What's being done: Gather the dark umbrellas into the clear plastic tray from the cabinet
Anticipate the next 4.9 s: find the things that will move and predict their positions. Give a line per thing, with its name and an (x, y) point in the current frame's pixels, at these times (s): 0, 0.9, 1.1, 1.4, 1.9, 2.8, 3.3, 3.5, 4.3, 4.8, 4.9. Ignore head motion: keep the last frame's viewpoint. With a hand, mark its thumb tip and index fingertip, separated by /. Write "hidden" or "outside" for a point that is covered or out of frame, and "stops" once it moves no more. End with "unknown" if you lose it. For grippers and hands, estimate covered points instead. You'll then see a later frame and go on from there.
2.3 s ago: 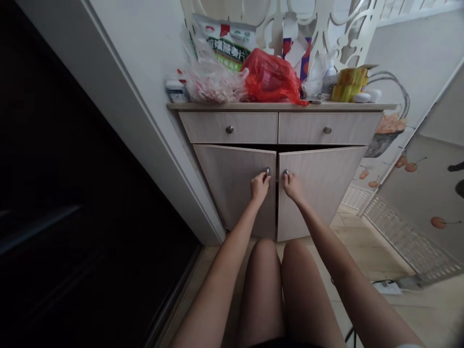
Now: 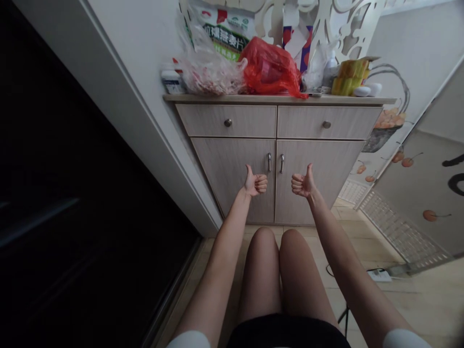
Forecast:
left-hinged pale wood cabinet door: (237, 180) (235, 185) (230, 188) (221, 196) (199, 209) (158, 202) stops
right-hinged pale wood cabinet door: (315, 182) (317, 187) (319, 189) (329, 195) (353, 211) (392, 210) stops
clear plastic tray: (290, 163) (290, 163) (290, 163) (290, 163) (290, 163) (290, 163) (289, 161) (291, 163) (289, 221) stops
left hand: (247, 163)/(255, 179) (259, 179)/(260, 178) (248, 187)/(249, 186) (218, 202)/(219, 201) (176, 215)/(173, 215) (220, 185)/(219, 178) (272, 165)/(276, 168) (272, 166)/(275, 169) (267, 237)/(268, 239) (262, 225)/(262, 223) (262, 224)/(261, 224)
right hand: (310, 162)/(301, 180) (288, 178)/(286, 181) (294, 186)/(292, 188) (321, 206)/(318, 208) (372, 228)/(367, 228) (359, 195)/(355, 189) (308, 164)/(307, 166) (310, 167)/(310, 170) (315, 237)/(314, 241) (319, 182)/(317, 184) (312, 168)/(314, 167)

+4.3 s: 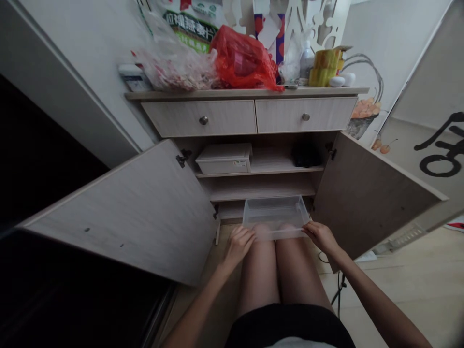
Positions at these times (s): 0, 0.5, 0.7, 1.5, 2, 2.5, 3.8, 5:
navy patterned folding umbrella: hidden (298, 153) (298, 154) (288, 169) (275, 206) (271, 209) (274, 206) (274, 206)
black plaid folding umbrella: hidden (306, 153) (306, 153) (306, 153) (306, 153) (306, 153) (289, 165) (277, 219)
left hand: (254, 235)/(256, 237) (248, 223)/(250, 221) (249, 222)/(249, 222) (249, 223)/(251, 222) (250, 223)/(252, 223) stops
right hand: (302, 229)/(302, 232) (303, 175)/(302, 177) (296, 161)/(298, 160) (304, 180)/(304, 177) (297, 207)/(292, 202) (294, 209)/(290, 206) (304, 171)/(307, 169) (292, 195)/(292, 193)

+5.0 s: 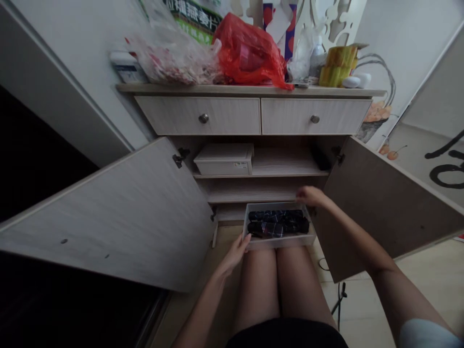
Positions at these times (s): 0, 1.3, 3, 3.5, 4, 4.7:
clear plastic tray: (278, 225) (279, 224) hidden hidden (283, 223) (307, 182)
white plastic drawer case: (224, 159) (224, 159) (224, 159) (228, 160) (231, 160) (232, 179)
dark blue folding umbrella: (320, 158) (294, 179) (283, 235) stops
left hand: (252, 233)/(255, 234) (252, 233)/(254, 234) (222, 181)/(216, 178) unknown
right hand: (297, 201)/(297, 199) (310, 190)/(311, 184) unknown

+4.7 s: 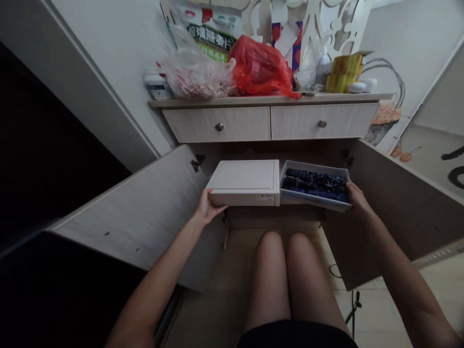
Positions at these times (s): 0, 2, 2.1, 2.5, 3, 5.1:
left-hinged pale wood cabinet door: (144, 213) (144, 213) (144, 213) (144, 213) (144, 213) (190, 215)
right-hinged pale wood cabinet door: (392, 213) (392, 213) (392, 213) (392, 213) (392, 213) (363, 211)
clear plastic tray: (315, 186) (304, 169) (303, 169) hidden hidden hidden
white plastic drawer case: (244, 182) (275, 166) (275, 166) (275, 158) stops
left hand: (212, 190)/(218, 187) (252, 173)/(247, 177) (252, 175)/(245, 176) (257, 172)/(255, 175) unknown

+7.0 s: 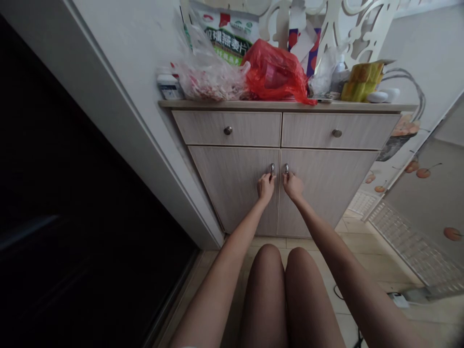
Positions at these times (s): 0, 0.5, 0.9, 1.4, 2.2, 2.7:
left hand: (273, 177)/(274, 179) (274, 176)/(275, 178) (272, 187)/(269, 183) (256, 193)/(259, 181) (276, 177)/(272, 169) (266, 192)/(263, 186)
right hand: (285, 175)/(287, 178) (284, 175)/(286, 176) (289, 182)/(291, 179) (306, 193)/(304, 176) (285, 178)/(286, 175) (292, 192)/(290, 192)

